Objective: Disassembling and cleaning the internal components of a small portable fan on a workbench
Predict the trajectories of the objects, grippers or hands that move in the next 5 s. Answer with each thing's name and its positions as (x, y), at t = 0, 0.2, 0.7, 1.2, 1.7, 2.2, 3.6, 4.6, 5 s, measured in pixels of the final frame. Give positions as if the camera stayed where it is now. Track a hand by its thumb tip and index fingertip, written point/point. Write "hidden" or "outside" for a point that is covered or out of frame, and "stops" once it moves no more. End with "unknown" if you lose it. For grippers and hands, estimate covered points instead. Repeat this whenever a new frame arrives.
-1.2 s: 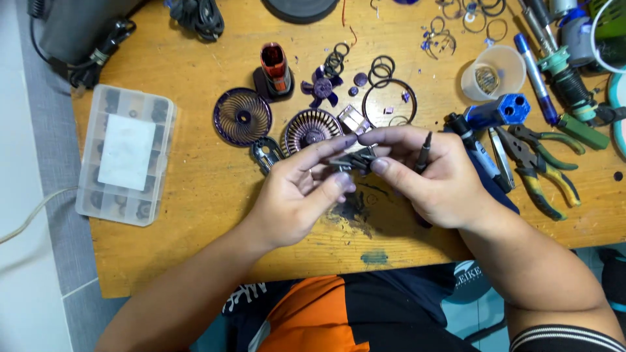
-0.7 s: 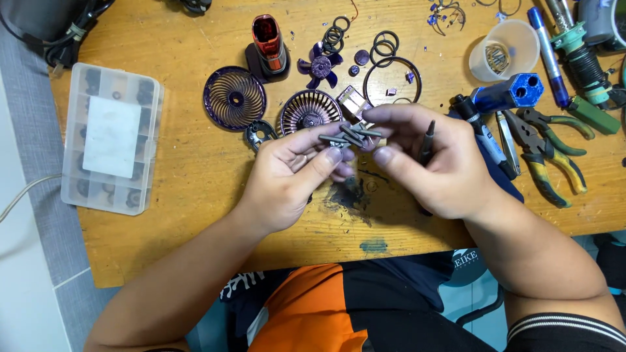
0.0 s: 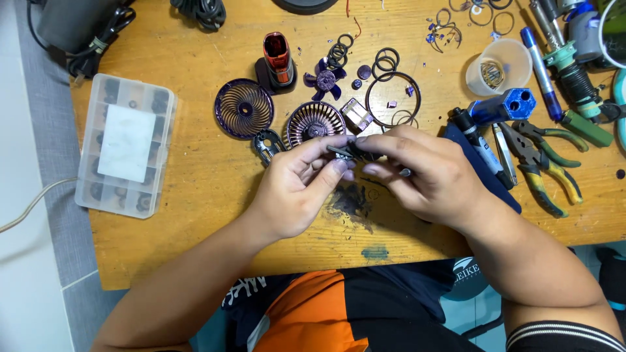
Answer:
small metal fan part with black rubber rings: (350, 153) (351, 155) (350, 158) (358, 174) (358, 166) (358, 164) (350, 151) (359, 167) (354, 160)
slim black precision screwdriver: (407, 173) (399, 175) (396, 171) (403, 186) (398, 174) (401, 172) (418, 175) (424, 165) (408, 178)
left hand: (342, 166)/(352, 140) (345, 168)/(353, 140) (349, 171)/(356, 143) (355, 182)/(366, 163) (353, 175)/(358, 160) (353, 174)/(363, 150) (343, 168)/(341, 141) (352, 179)/(360, 154) (348, 172)/(354, 145)
right hand: (370, 167)/(362, 143) (368, 174)/(354, 138) (365, 174)/(353, 144) (375, 186)/(353, 152) (364, 188)/(354, 146) (367, 179)/(358, 147) (377, 164)/(375, 149) (384, 155)/(375, 152) (363, 181)/(371, 143)

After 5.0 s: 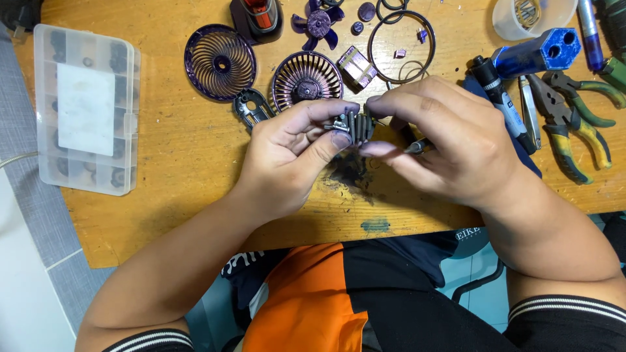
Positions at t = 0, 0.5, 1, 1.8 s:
slim black precision screwdriver: (418, 148) (416, 151) (437, 143) (424, 154)
left hand: (345, 140)/(353, 107) (345, 143)/(352, 112) (345, 146)/(355, 115) (347, 148)/(343, 122)
right hand: (363, 151)/(373, 105) (363, 152)/(372, 116) (377, 159)/(378, 117) (367, 139)/(373, 129)

